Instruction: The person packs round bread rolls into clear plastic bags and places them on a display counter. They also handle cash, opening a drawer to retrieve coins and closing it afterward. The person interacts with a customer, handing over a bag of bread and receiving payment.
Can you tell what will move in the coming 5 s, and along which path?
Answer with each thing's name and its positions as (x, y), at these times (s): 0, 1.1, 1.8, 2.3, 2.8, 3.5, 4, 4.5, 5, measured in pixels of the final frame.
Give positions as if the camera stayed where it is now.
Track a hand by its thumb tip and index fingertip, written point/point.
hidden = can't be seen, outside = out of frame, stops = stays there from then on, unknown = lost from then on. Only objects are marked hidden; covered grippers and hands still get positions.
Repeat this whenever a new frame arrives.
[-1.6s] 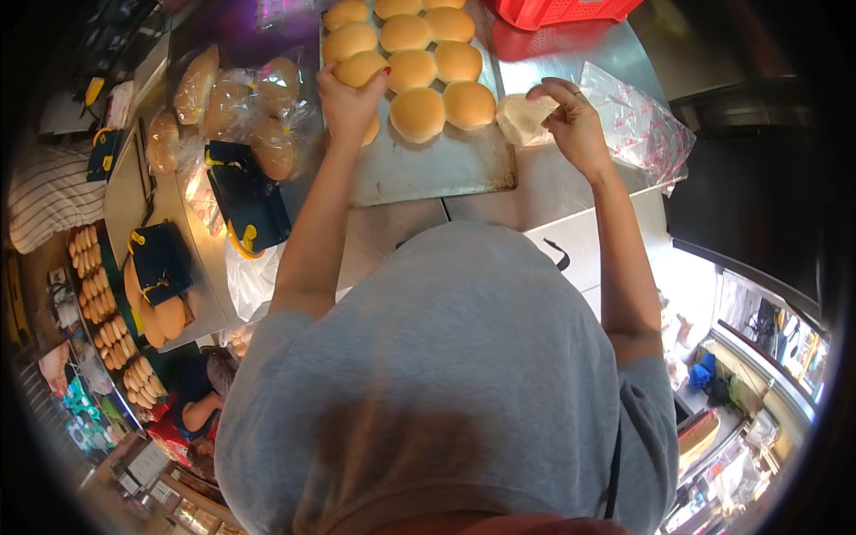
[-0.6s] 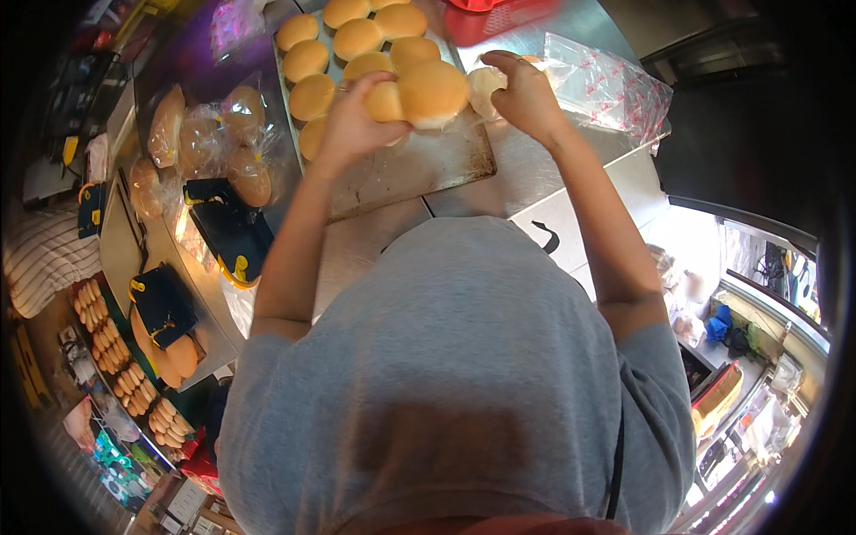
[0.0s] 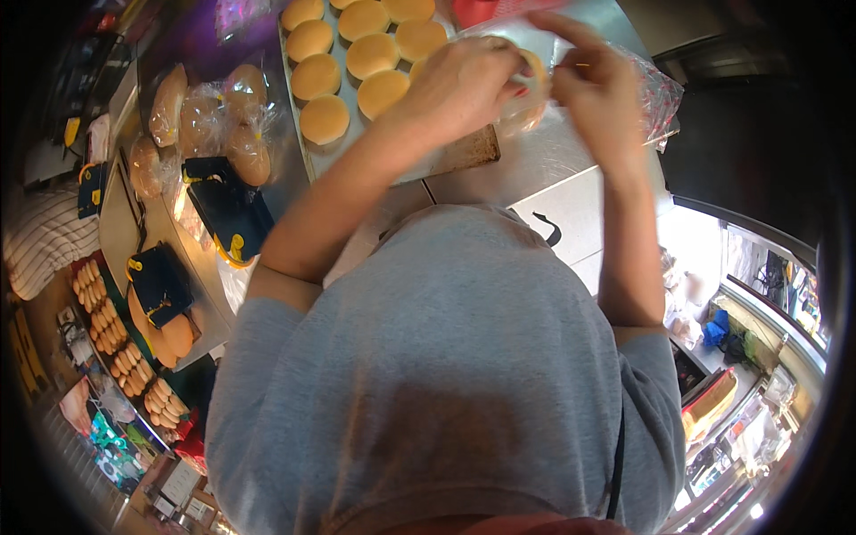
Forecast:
clear plastic bag of round rolls: (524, 96) (480, 114) (506, 115) (533, 124) (351, 85) (375, 134) (288, 181) (212, 238) (247, 239)
pair of round bread rolls: (527, 78) (458, 102) hidden hidden hidden hidden hidden hidden hidden
dark blue and yellow bag sealer: (227, 209) (227, 209) (227, 209) (227, 209) (227, 209) (245, 207) (266, 215) (291, 225) (291, 225)
white plastic bag: (234, 281) (234, 281) (234, 281) (234, 281) (234, 281) (255, 297) (296, 273) stops
left hand: (521, 83)/(525, 63) (476, 49)/(475, 25) (600, 102)/(623, 79) (502, 177)/(542, 140) (275, 165)/(239, 139) (252, 217)/(224, 214) (252, 256)/(196, 258) (209, 290)/(160, 295) (231, 267)/(225, 256)
right hand: (559, 78)/(534, 26) (544, 83)/(575, 96) (541, 98)/(540, 86) (567, 97)/(542, 88) (375, 9)/(352, 17) (369, 94)/(355, 102) (256, 143)/(254, 140) (202, 201)/(192, 183) (248, 181)/(246, 164)

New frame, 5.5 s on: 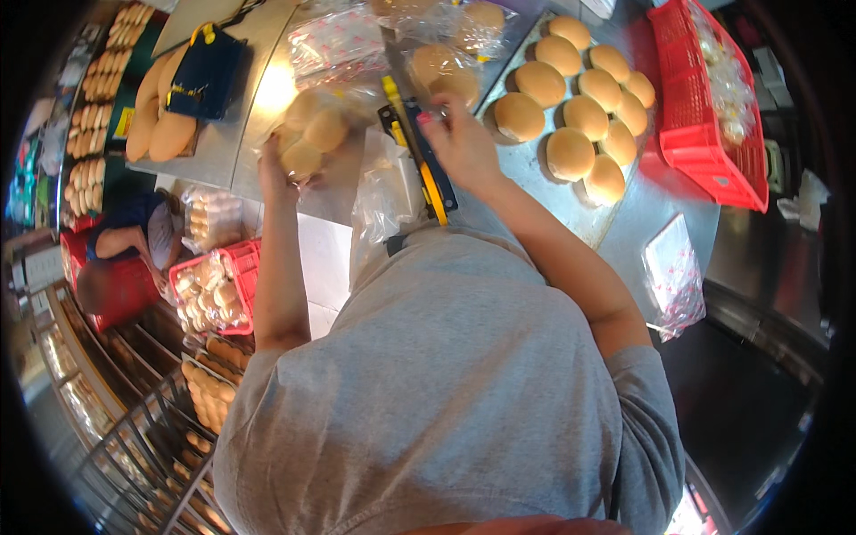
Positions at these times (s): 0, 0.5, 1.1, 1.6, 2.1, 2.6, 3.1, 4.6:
clear plastic bag of round rolls: (310, 131) (361, 54) stops
clear plastic bag of round rolls: hidden hidden hidden (673, 272) (672, 265) (668, 262) (691, 199) (625, 231)
left hand: (277, 135)/(291, 131) (369, 167)/(339, 153) (277, 84)/(274, 81) (602, 87)/(612, 73) (664, 239)/(665, 237) (682, 212)/(678, 212) (680, 170)/(671, 181) (635, 204)/(625, 216)
right hand: (425, 121)/(436, 103) (565, 144)/(580, 121) (649, 244)/(656, 236) (650, 255)/(667, 264) (641, 245)/(672, 263) (640, 253)/(662, 261) (699, 228)/(720, 215) (668, 211)/(658, 214)

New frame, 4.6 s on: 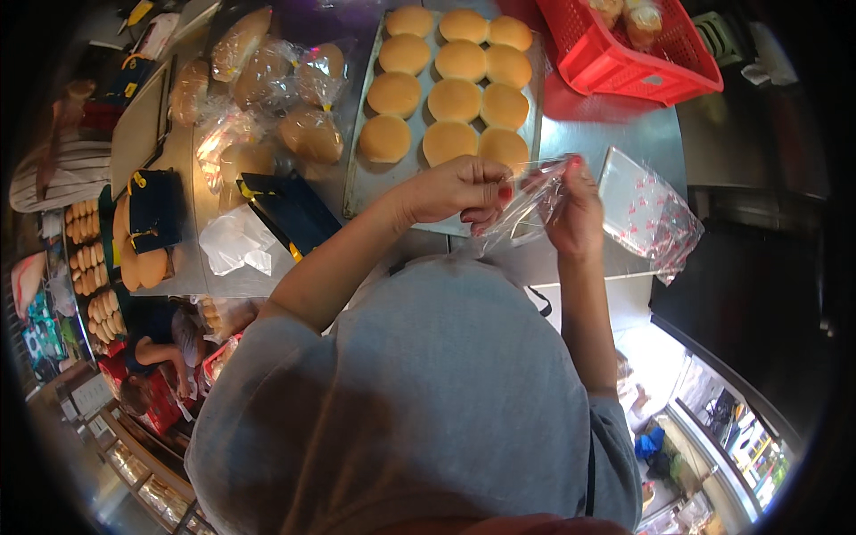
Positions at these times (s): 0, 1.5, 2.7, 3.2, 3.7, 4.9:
clear plastic bag of round rolls: (524, 203) (611, 160) (604, 178) (570, 186) (557, 158) (618, 176)
pair of round bread rolls: (407, 39) (392, 35) (605, 180) (569, 189) (557, 162) hidden
pair of round bread rolls: (389, 116) (389, 116) (389, 116) (392, 113) (385, 133) hidden
left hand: (504, 175)/(501, 193) (401, 44)/(384, 5) (566, 162)/(567, 150) (404, 93)/(373, 73) (388, 107)/(381, 97) (593, 187)/(614, 174)
right hand: (566, 157)/(553, 167) (630, 203)/(651, 158) (555, 192)/(562, 150) (584, 186)/(569, 158) (575, 162)/(572, 123) (626, 206)/(650, 155)

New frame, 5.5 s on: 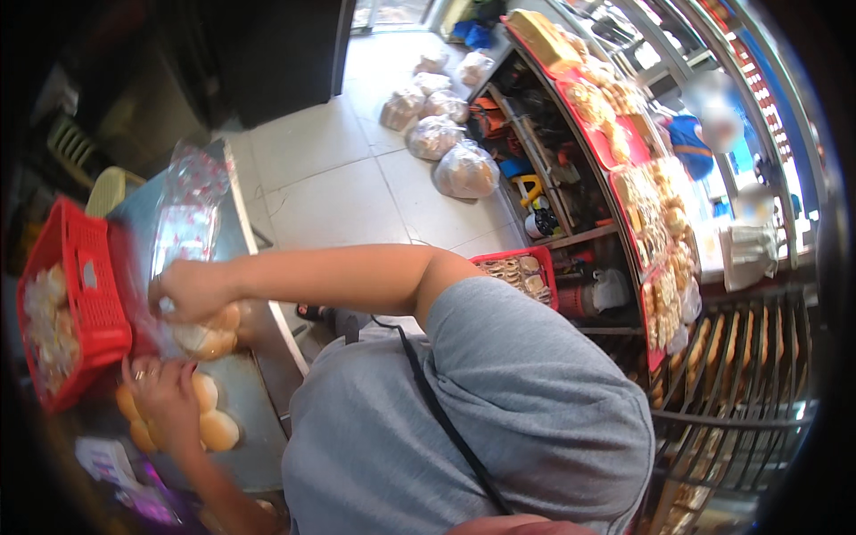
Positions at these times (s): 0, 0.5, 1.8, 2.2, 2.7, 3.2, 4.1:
clear plastic bag of round rolls: (207, 330) (204, 338) (225, 323) (243, 319) (221, 310) (196, 460) outside
left hand: (186, 364)/(176, 359) (150, 382)/(146, 389) (269, 369)/(213, 334) (244, 363)/(212, 345) (216, 361)/(149, 333) (213, 494)/(183, 515) outside
right hand: (184, 321)/(171, 317) (198, 317)/(203, 313) (229, 243)/(218, 255) (248, 227)/(224, 248) (236, 215)/(218, 238) (156, 389)/(153, 390) outside

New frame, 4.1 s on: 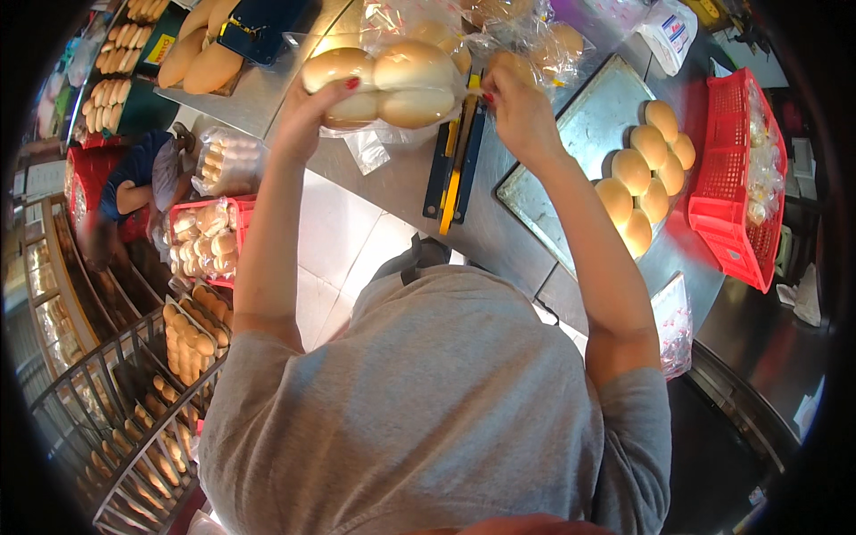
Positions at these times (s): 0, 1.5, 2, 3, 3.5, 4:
clear plastic bag of round rolls: (421, 24) (421, 30) (712, 321) (448, 520) outside outside
clear plastic bag of round rolls: (384, 86) (347, 85) outside (467, 466) (440, 505) outside
left hand: (346, 88)/(342, 70) (304, 106)/(333, 87) (285, 1)/outside (466, 506)/(468, 505) outside outside
right hand: (493, 96)/(489, 89) outside (707, 308)/(737, 267) (434, 515)/(434, 506) outside outside

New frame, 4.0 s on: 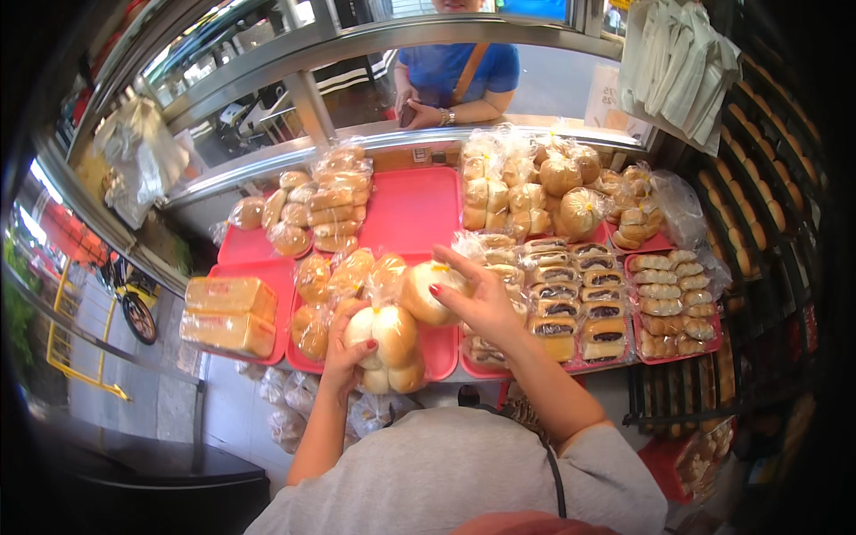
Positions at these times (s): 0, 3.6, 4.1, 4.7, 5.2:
clear plastic bag of round rolls: (435, 292) (424, 196) (424, 196) (424, 196) (415, 166)
clear plastic bag of round rolls: (385, 345) (379, 154) (379, 154) (379, 154) (373, 175)
left hand: (373, 346)/(364, 307) (356, 168)/(374, 145) (362, 157)/(379, 141) (373, 173)/(363, 153) (394, 189)/(383, 191)
right hand: (436, 289)/(435, 250) (543, 166)/(548, 156) (543, 161)/(550, 150) (480, 197)/(484, 183) (428, 189)/(441, 170)

